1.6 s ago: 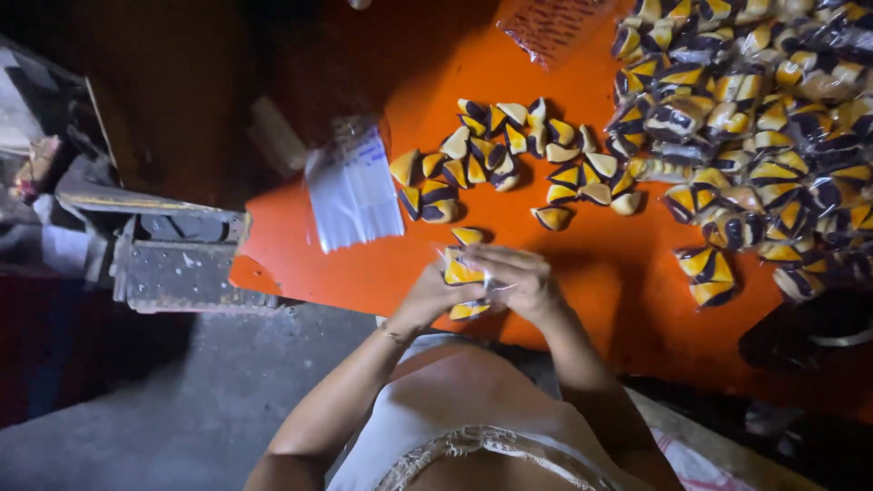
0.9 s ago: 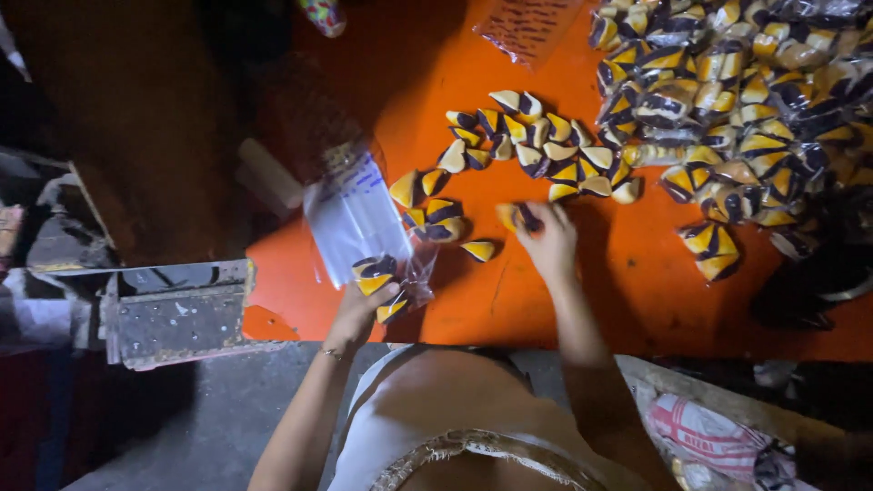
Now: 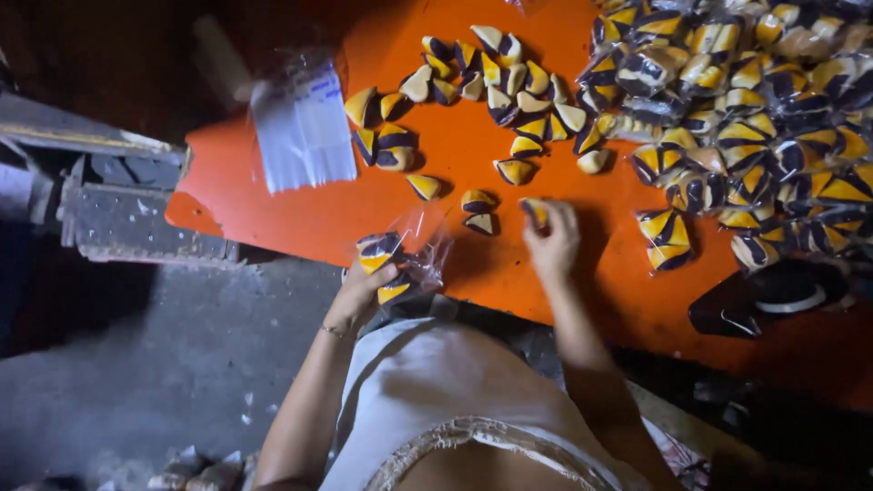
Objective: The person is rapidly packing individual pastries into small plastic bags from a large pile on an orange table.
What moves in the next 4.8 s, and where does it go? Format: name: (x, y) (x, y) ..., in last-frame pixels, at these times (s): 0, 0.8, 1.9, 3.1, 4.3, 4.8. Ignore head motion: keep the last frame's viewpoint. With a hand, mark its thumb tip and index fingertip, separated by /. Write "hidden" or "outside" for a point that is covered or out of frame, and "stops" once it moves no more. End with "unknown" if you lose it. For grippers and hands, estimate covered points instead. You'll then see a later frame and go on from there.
clear plastic pastry bag: (400, 266) (380, 278) (562, 327) (524, 313) (673, 341) (526, 292)
left hand: (403, 268)/(396, 248) (393, 282)/(391, 246) (568, 327)/(566, 288) (552, 306)/(553, 301) (676, 311)/(695, 292) (506, 254)/(503, 244)
right hand: (522, 218)/(530, 209) (405, 272)/(412, 269) (591, 354)/(642, 367) (528, 308)/(542, 295) (708, 333)/(713, 335) (523, 307)/(539, 268)

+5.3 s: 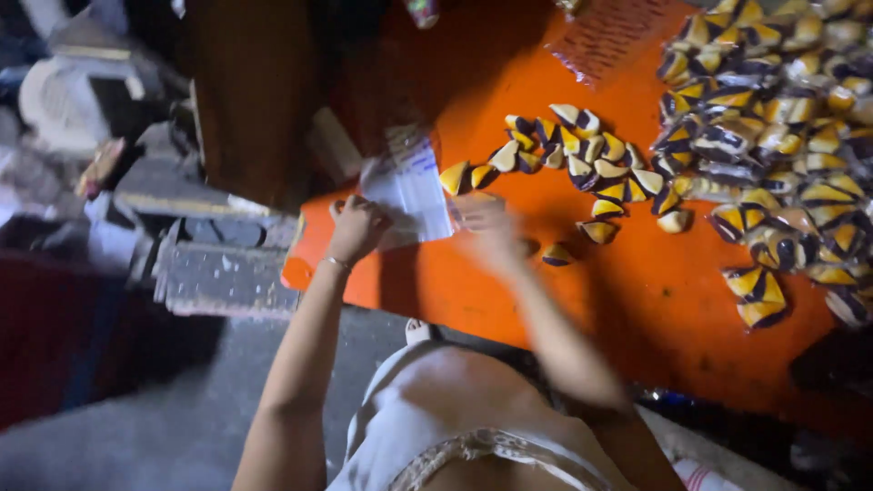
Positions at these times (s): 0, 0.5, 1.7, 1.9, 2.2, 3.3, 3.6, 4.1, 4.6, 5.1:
clear plastic pastry bag: (405, 205) (463, 252) (579, 300) (566, 308) (565, 289) (536, 274) (547, 270) (493, 263) (425, 265) (489, 252)
yellow and purple pastry: (607, 209) (607, 209) (615, 170) (550, 255) (542, 265) (517, 299) (531, 298) (477, 290) (411, 290) (468, 277)
yellow and purple pastry: hidden hidden hidden (657, 188) (657, 188) (675, 182) (642, 202) (474, 245) (404, 244) (467, 225)
yellow and purple pastry: hidden hidden (581, 167) (581, 167) (581, 167) (581, 167) (581, 167) (581, 167) (573, 170) (531, 261)
left hand: (388, 225)/(387, 223) (478, 227)/(478, 222) (538, 286)/(552, 283) (550, 286)/(556, 273) (557, 262)/(549, 230) (523, 260)/(518, 265) (538, 256)/(527, 258) (494, 253)/(482, 256) (429, 251)/(423, 255) (496, 241)/(485, 228)
right hand: (465, 232)/(469, 210) (477, 246)/(498, 213) (610, 181)/(616, 164) (558, 266)/(562, 257) (550, 306)/(553, 285) (646, 190)/(672, 180) (625, 221)/(638, 200) (614, 220)/(627, 198) (566, 179)/(575, 159) (544, 261)/(562, 239)

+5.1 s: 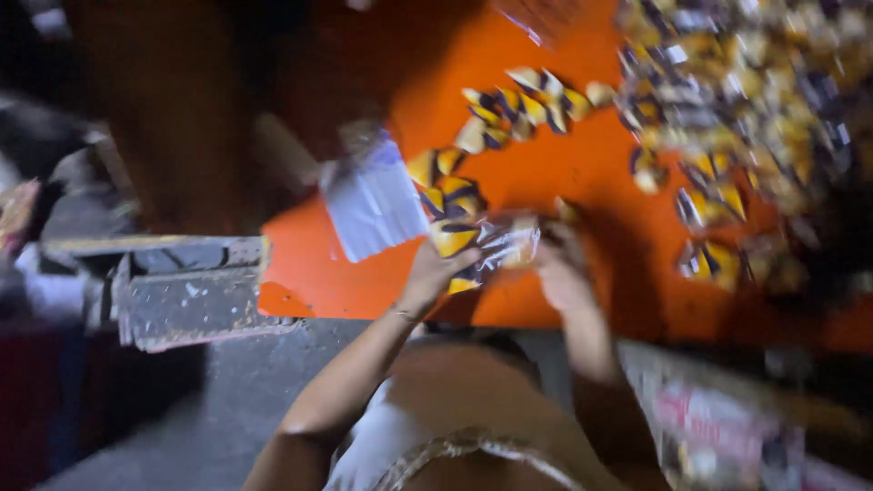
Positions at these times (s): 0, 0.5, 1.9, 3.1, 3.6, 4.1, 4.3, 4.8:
clear plastic pastry bag: (477, 252) (621, 281) (678, 317) (745, 335) (694, 334) (706, 162) hidden hidden
clear plastic pastry bag: hidden hidden hidden hidden hidden hidden (379, 225) (461, 259)
yellow and purple pastry: (462, 285) (599, 303) hidden hidden hidden hidden hidden hidden
yellow and purple pastry: (454, 239) (597, 255) hidden hidden hidden hidden hidden hidden
left hand: (485, 246)/(469, 230) (617, 266)/(604, 256) (703, 333)/(704, 323) (733, 317)/(752, 291) (684, 326)/(689, 324) (371, 253)/(371, 253) (370, 232)/(369, 227) (465, 250)/(459, 254)
right hand: (534, 249)/(547, 224) (660, 313)/(714, 294) (673, 329)/(672, 314) (812, 313)/(819, 318) (698, 333)/(707, 316) (677, 190)/(682, 173) (398, 243)/(394, 217) (470, 222)/(473, 224)

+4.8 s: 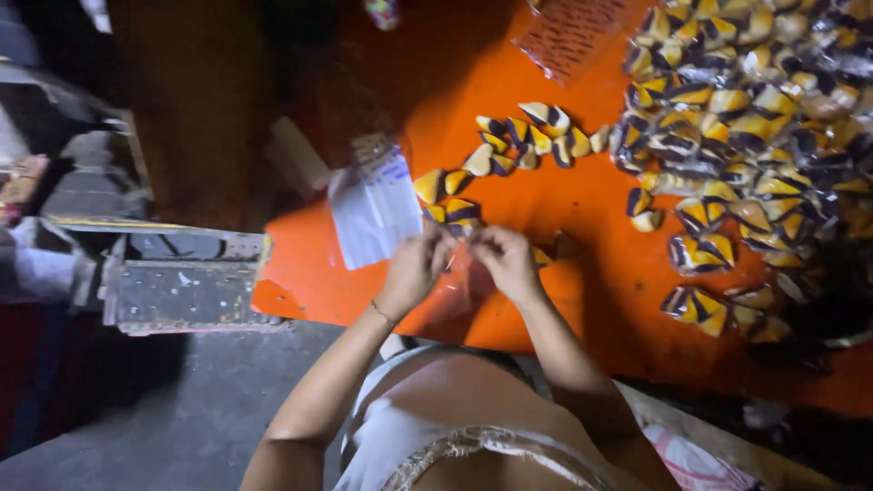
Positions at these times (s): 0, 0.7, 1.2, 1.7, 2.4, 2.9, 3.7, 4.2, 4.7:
clear plastic pastry bag: (457, 280) (490, 305) (499, 325) (477, 305) (487, 301) (511, 279) (478, 300) (458, 309) (447, 287)
yellow and purple pastry: hidden (542, 125) (533, 137) (522, 209) (511, 229) (509, 297) (477, 320) (445, 329) (420, 311)
yellow and purple pastry: hidden hidden hidden (546, 161) (546, 161) (546, 161) (546, 161) (535, 170) (501, 254)
left hand: (462, 270)/(457, 274) (457, 291)/(457, 291) (462, 325)/(472, 304) (442, 302)/(456, 291) (462, 287)/(470, 285) (518, 283)/(493, 262) (450, 286)/(447, 289) (426, 294)/(426, 297) (427, 268)/(426, 273)
right hand: (470, 245)/(473, 247) (515, 262)/(506, 247) (509, 157)/(521, 138) (518, 219)/(515, 198) (507, 231)/(515, 212) (508, 304)/(498, 288) (559, 185)/(565, 170) (546, 185)/(533, 166) (502, 265)/(510, 248)

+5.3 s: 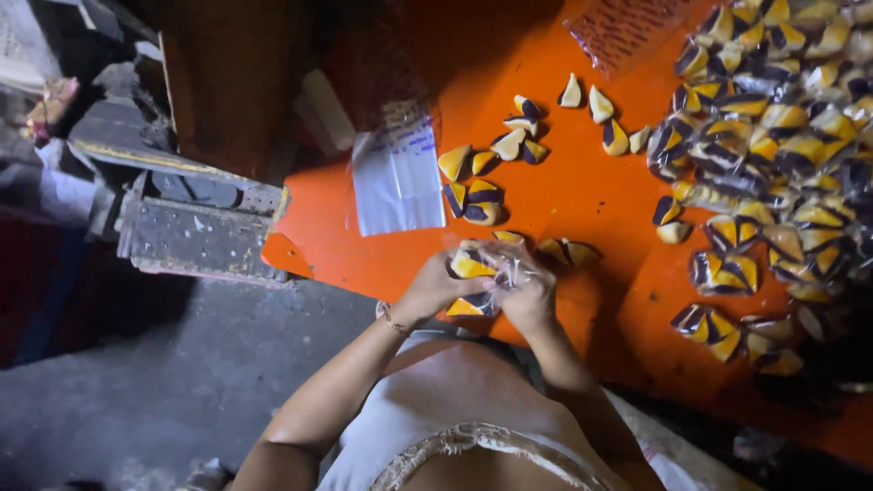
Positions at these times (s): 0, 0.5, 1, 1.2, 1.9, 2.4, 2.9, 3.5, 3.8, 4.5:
clear plastic pastry bag: (480, 282) (446, 276) (453, 293) (448, 288) (388, 274) (409, 265) (516, 253) (634, 294) (616, 332) (522, 490)
yellow and purple pastry: (465, 307) (429, 313) (441, 329) (435, 326) (359, 301) (379, 292) (487, 281) hidden hidden hidden
yellow and purple pastry: (471, 265) (410, 273) (418, 294) (414, 289) (358, 258) (377, 249) (482, 236) (622, 278) hidden hidden
cream and purple pastry: (482, 213) (480, 212) (544, 196) (565, 203) (559, 209) stops
yellow and purple pastry: (483, 191) (482, 194) (559, 181) (577, 183) (577, 179) (648, 186) (658, 184) (658, 308) hidden hidden
left hand: (498, 285)/(486, 266) (435, 271)/(422, 259) (443, 289)/(431, 283) (439, 284)/(428, 275) (377, 260)/(377, 250) (399, 252)/(397, 241) (506, 236)/(500, 228) (668, 294)/(643, 270) (625, 312)/(611, 300) outside/(531, 473)
right hand: (486, 268)/(485, 251) (498, 202)/(477, 185) (570, 196)/(547, 182) (583, 197)/(566, 183) (565, 185)/(574, 171) (630, 215)/(635, 212) (645, 197)/(663, 173) (646, 307)/(670, 273) (654, 378)/(707, 353) (538, 474)/(534, 468)

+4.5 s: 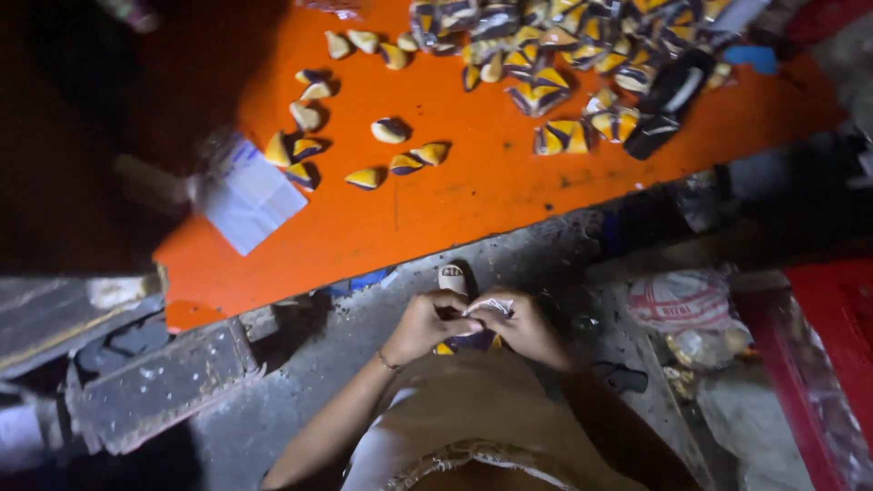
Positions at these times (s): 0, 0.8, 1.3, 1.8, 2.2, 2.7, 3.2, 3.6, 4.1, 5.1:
clear plastic pastry bag: (471, 331) (600, 252) (665, 169) (635, 170) (576, 107) hidden hidden hidden hidden hidden
clear plastic pastry bag: hidden hidden hidden hidden hidden (265, 192) (251, 184) (349, 173) (348, 233) (316, 185)
left hand: (482, 329)/(470, 315) (613, 239)/(608, 245) (655, 145)/(654, 131) (661, 146)/(654, 148) (446, 140)/(447, 138) (251, 225)/(245, 215) (239, 193)/(234, 189) (319, 198)/(324, 185) (303, 248)/(318, 240) (276, 192)/(291, 181)
right hand: (474, 310)/(467, 307) (615, 251)/(604, 256) (658, 116)/(664, 121) (623, 161)/(618, 161) (590, 107)/(578, 87) (335, 187)/(325, 176) (270, 156)/(273, 144) (326, 150)/(327, 148) (319, 132)/(309, 114) (359, 88)/(344, 78)

